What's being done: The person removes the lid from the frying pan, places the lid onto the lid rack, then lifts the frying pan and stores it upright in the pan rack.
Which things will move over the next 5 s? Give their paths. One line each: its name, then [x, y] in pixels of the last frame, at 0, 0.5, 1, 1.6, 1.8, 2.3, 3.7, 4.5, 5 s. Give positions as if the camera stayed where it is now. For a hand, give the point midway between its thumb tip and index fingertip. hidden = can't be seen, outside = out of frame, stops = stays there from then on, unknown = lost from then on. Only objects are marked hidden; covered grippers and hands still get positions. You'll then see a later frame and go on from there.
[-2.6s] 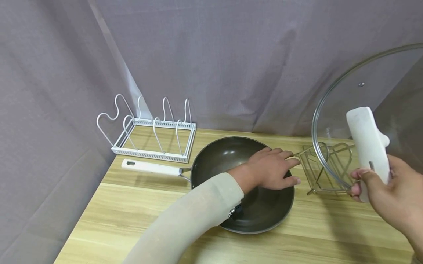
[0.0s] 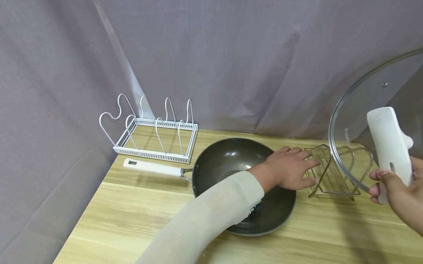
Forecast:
glass lid with white handle: [393, 128] [394, 130] [394, 130] [394, 131] [395, 131] [394, 131] [392, 135] [387, 136] [385, 138]
left hand: [325, 170] [331, 167] [334, 166] unknown
right hand: [387, 166] [389, 167] [390, 167] [389, 168] [388, 167] [389, 169] [384, 171] [379, 172] [377, 174]

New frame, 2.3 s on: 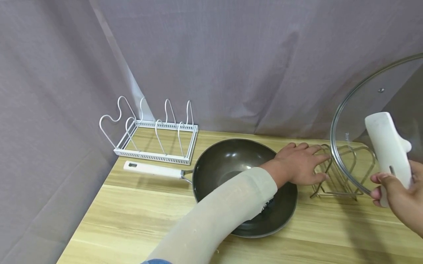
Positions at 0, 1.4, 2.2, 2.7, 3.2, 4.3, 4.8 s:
glass lid with white handle: [393, 133] [391, 136] [386, 137] [384, 139] [382, 141] [379, 142] [377, 142]
right hand: [388, 171] [383, 172] [378, 173] [376, 175] stops

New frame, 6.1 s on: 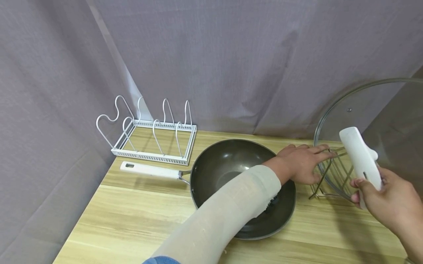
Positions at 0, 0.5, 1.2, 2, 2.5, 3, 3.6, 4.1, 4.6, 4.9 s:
glass lid with white handle: [370, 144] [369, 145] [366, 146] [365, 147] [364, 147] [362, 146] [361, 146] [364, 147] [370, 150] [370, 150]
right hand: [361, 175] [361, 175] [359, 176] [357, 175] [355, 175] [353, 175] [351, 173] [356, 173] stops

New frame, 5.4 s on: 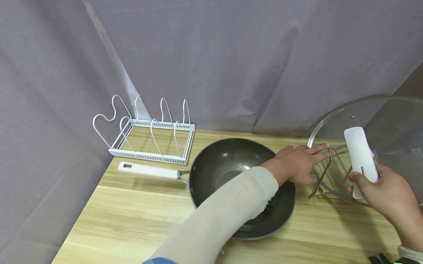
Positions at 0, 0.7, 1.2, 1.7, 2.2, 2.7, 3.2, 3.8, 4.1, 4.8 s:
left hand: [331, 165] [333, 165] [331, 165] [312, 164] [283, 167] [257, 168] [228, 168] [201, 169] [188, 170] [180, 172]
right hand: [362, 171] [370, 168] [376, 167] [385, 168] [381, 166] [354, 171] [324, 181] [310, 185] [305, 186] [299, 193]

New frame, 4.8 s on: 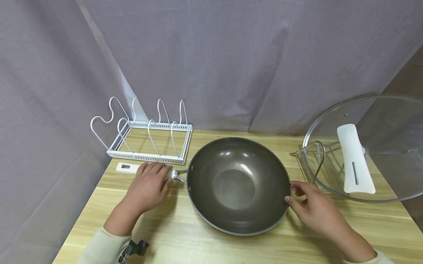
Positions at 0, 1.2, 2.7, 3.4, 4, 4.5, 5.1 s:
dark frying pan with white handle: [239, 186] [238, 185] [240, 177] [240, 176] [240, 175] [240, 172] [241, 167]
right hand: [294, 189] [294, 187] [293, 172] [290, 182] [291, 182] [291, 177] [290, 171]

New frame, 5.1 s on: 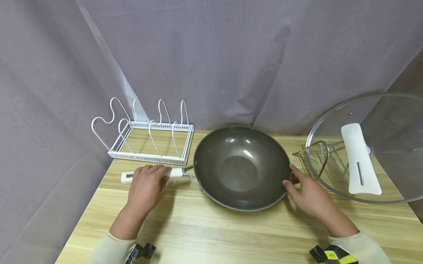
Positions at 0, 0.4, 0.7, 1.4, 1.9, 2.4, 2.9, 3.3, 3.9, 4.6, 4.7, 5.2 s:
dark frying pan with white handle: [243, 168] [242, 166] [243, 165] [242, 165] [242, 163] [242, 160] [242, 157] stops
left hand: [176, 172] [177, 172] [177, 172] [170, 172] [172, 176] [174, 178] [176, 181] [172, 179] [173, 180] [178, 189] stops
right hand: [293, 171] [293, 167] [293, 165] [289, 179] [291, 176] [291, 170] [291, 166] [290, 170] [286, 172] [288, 164] [288, 164] [284, 171]

